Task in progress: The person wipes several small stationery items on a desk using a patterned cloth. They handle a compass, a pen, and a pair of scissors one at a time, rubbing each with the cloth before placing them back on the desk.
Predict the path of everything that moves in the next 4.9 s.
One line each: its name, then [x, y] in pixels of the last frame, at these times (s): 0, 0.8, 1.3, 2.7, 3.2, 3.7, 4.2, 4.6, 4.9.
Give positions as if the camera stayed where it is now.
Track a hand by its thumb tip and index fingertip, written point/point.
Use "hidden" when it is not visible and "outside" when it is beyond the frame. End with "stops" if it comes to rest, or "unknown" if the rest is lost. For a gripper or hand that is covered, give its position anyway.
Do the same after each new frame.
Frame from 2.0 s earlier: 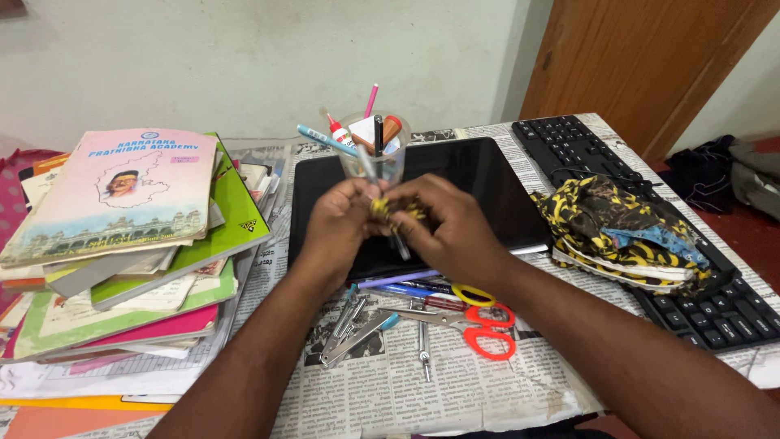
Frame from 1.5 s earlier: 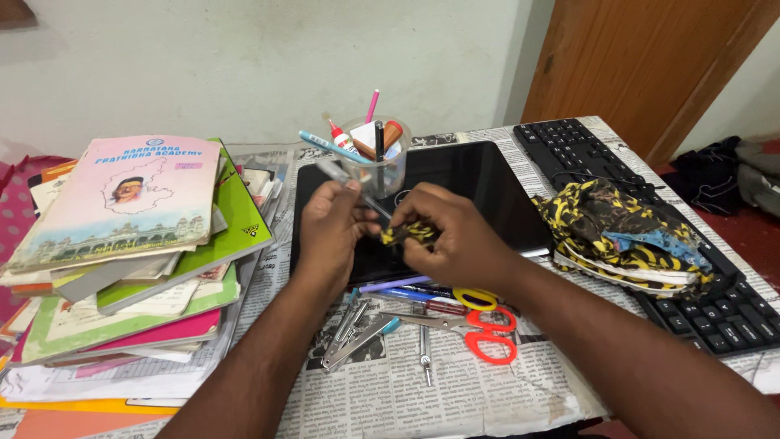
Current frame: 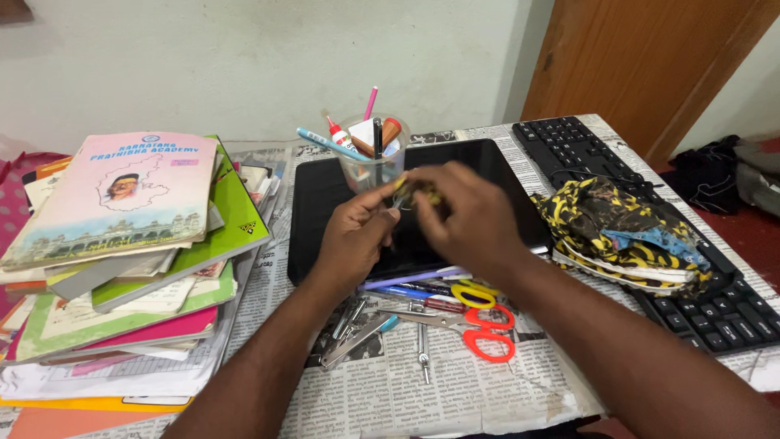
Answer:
grey pen with translucent cap: [397, 205] [398, 208] [400, 206] [400, 207] [401, 208] [405, 209] [407, 212] [405, 212] [407, 220]
small yellow and black patterned cloth: [416, 193] [421, 186] [426, 185] [409, 198] [409, 194] [409, 195] [404, 203] [410, 200] [404, 217]
left hand: [399, 211]/[406, 179] [401, 224]/[406, 190] [393, 219]/[404, 197] [394, 209]/[401, 182] [397, 211]/[399, 181] [404, 216]/[402, 182] [404, 216]/[403, 179] [404, 217]/[405, 183] [392, 200]/[398, 170]
right hand: [417, 200]/[414, 179] [422, 190]/[421, 175] [428, 183]/[429, 168] [418, 203]/[413, 194] [415, 200]/[415, 184] [425, 192]/[420, 190] [413, 197]/[413, 188] [413, 197]/[412, 187] [407, 204]/[401, 194]

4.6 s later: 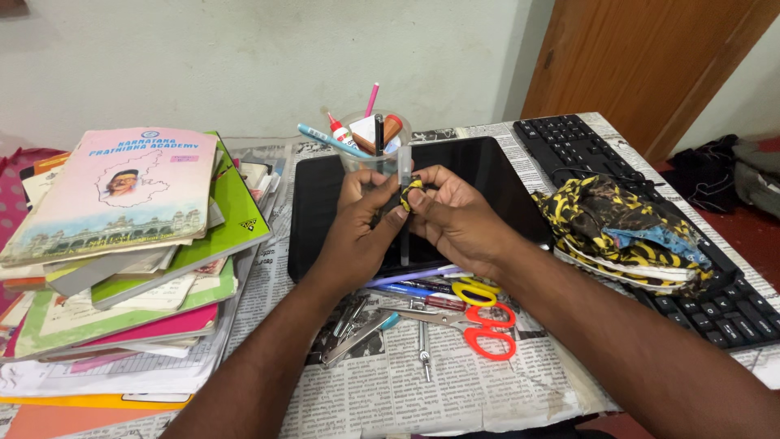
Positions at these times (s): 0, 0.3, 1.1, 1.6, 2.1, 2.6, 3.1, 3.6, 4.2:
grey pen with translucent cap: [405, 207] [406, 215] [401, 220] [384, 208] [377, 211] [373, 209] [368, 203] [373, 205] [398, 228]
small yellow and black patterned cloth: [409, 195] [404, 212] [406, 214] [400, 225] stops
left hand: [404, 212]/[405, 177] [392, 195]/[398, 165] [387, 186]/[386, 179] [363, 174]/[364, 161] [356, 172]/[344, 171] [351, 170]/[338, 169] [347, 167]/[331, 164] [356, 170]/[338, 166] [378, 187]/[364, 182]
right hand: [413, 192]/[412, 182] [407, 199]/[401, 189] [404, 202]/[396, 197] [396, 211]/[392, 212] [394, 212]/[385, 211] [393, 212]/[386, 212] [392, 208]/[385, 210] stops

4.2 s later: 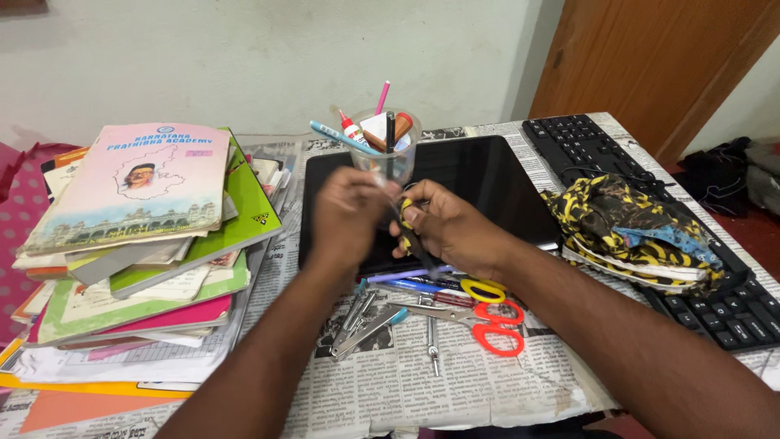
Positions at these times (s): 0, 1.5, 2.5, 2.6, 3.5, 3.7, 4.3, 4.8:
grey pen with translucent cap: [408, 228] [391, 213] [384, 215] [391, 216] [390, 213] [405, 226] [407, 226] [400, 217]
small yellow and black patterned cloth: [407, 224] [407, 237] [408, 239] [410, 240] [413, 211] [414, 207] [397, 213] [394, 215]
left hand: [389, 187]/[374, 182] [378, 176]/[366, 172] [367, 172]/[355, 172] [376, 175]/[364, 174] [356, 168]/[353, 171] [388, 182]/[376, 180] stops
right hand: [405, 206]/[399, 206] [401, 218]/[404, 209] [399, 218]/[397, 211] [399, 221]/[397, 211] [419, 187]/[413, 191] [422, 187]/[417, 187] [402, 216]/[404, 204] [400, 217]/[412, 207]

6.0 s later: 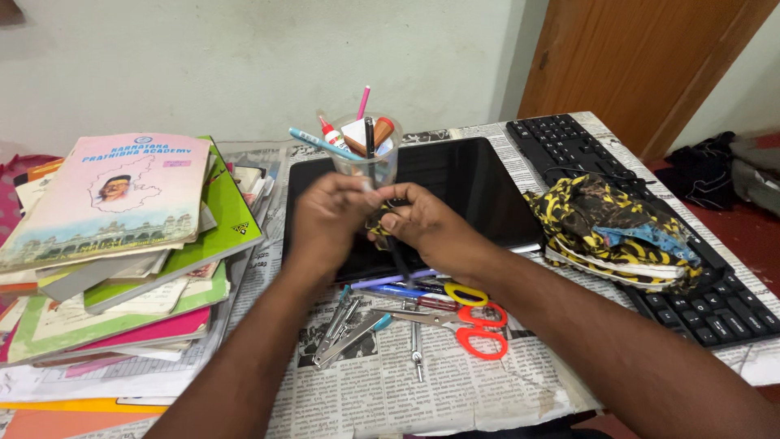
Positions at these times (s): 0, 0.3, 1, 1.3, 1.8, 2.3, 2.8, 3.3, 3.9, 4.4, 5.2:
grey pen with translucent cap: [390, 235] [358, 202] [385, 240] [354, 207] [350, 207] [343, 206] [346, 205] [350, 204] [354, 208] [384, 206] [382, 209]
small yellow and black patterned cloth: [380, 227] [379, 228] [378, 227] [375, 232] [372, 233] [371, 235] [372, 236] [374, 235] [376, 253] [398, 197] [387, 202]
left hand: [374, 191]/[366, 184] [333, 170]/[324, 167] [368, 197]/[365, 190] [331, 172]/[324, 170] [326, 169]/[315, 170] [318, 163]/[305, 165] [324, 162]/[311, 165] [322, 160]/[309, 161] [344, 174]/[347, 181] [394, 212]/[396, 176] [388, 214]/[404, 202]
right hand: [383, 217]/[376, 202] [383, 219]/[376, 202] [381, 218]/[371, 201] [379, 225]/[370, 204] [375, 233]/[363, 209] [376, 234]/[376, 221] [377, 234]/[378, 225] [380, 231]/[383, 221] [381, 253]/[382, 237] [410, 207]/[404, 186] [398, 216]/[390, 198]

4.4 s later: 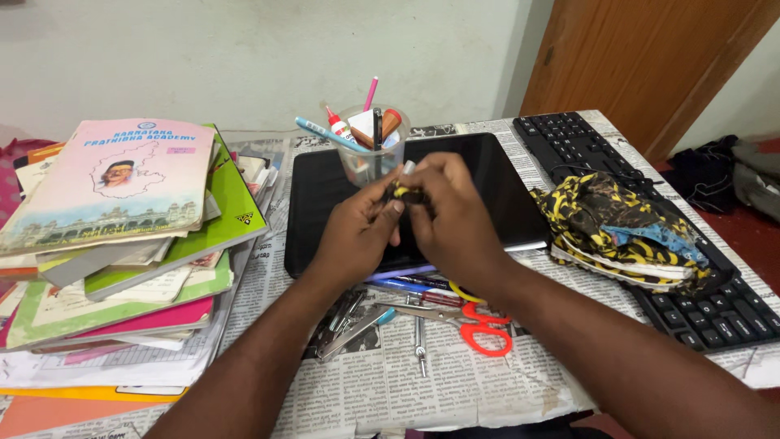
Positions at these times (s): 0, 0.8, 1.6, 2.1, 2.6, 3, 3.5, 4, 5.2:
grey pen with translucent cap: [390, 201] [388, 204] [390, 209] [396, 209] [402, 213] [391, 209] [390, 217] [386, 223] [385, 196]
small yellow and black patterned cloth: [406, 193] [395, 197] [407, 186] [416, 177] [413, 181] [414, 178] [408, 185] [402, 195] [419, 179]
left hand: [401, 208]/[403, 171] [394, 210]/[411, 198] [385, 213]/[405, 215] [392, 216]/[404, 226] [409, 225]/[414, 194] [372, 201]/[400, 185] [354, 182]/[400, 195] [349, 184]/[399, 202] [391, 200]/[407, 196]
right hand: [417, 202]/[412, 181] [405, 212]/[398, 193] [416, 202]/[415, 189] [436, 177]/[435, 166] [432, 185]/[413, 175] [437, 186]/[421, 180] [427, 192]/[412, 190] [419, 214]/[392, 202] [431, 174]/[423, 159]

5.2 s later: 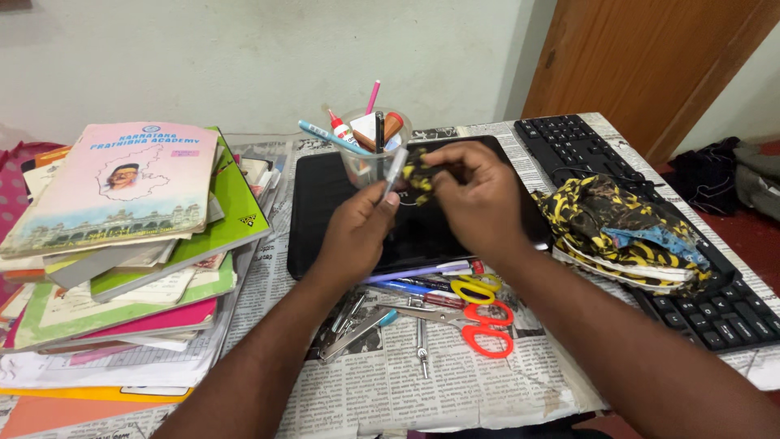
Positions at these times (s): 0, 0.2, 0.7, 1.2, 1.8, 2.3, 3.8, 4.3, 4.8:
grey pen with translucent cap: [386, 195] [383, 194] [383, 197] [388, 202] [397, 199] [406, 197] [397, 201] [389, 202] [381, 200]
small yellow and black patterned cloth: [420, 178] [396, 208] [377, 218] [403, 199] [402, 189] [402, 205] [404, 207] [393, 210] [393, 221]
left hand: [393, 199]/[408, 195] [380, 198]/[400, 200] [359, 183]/[403, 173] [388, 196]/[407, 177] [407, 205]/[407, 173] [407, 208]/[397, 178] [389, 187]/[388, 185] [379, 185]/[374, 193] [369, 179]/[361, 180]
right hand: [433, 173]/[425, 158] [396, 226]/[386, 197] [390, 235]/[382, 228] [415, 198]/[410, 188] [412, 195]/[413, 183] [415, 188]/[426, 174] [421, 209]/[409, 198] [390, 222]/[389, 207] [380, 229]/[391, 211]

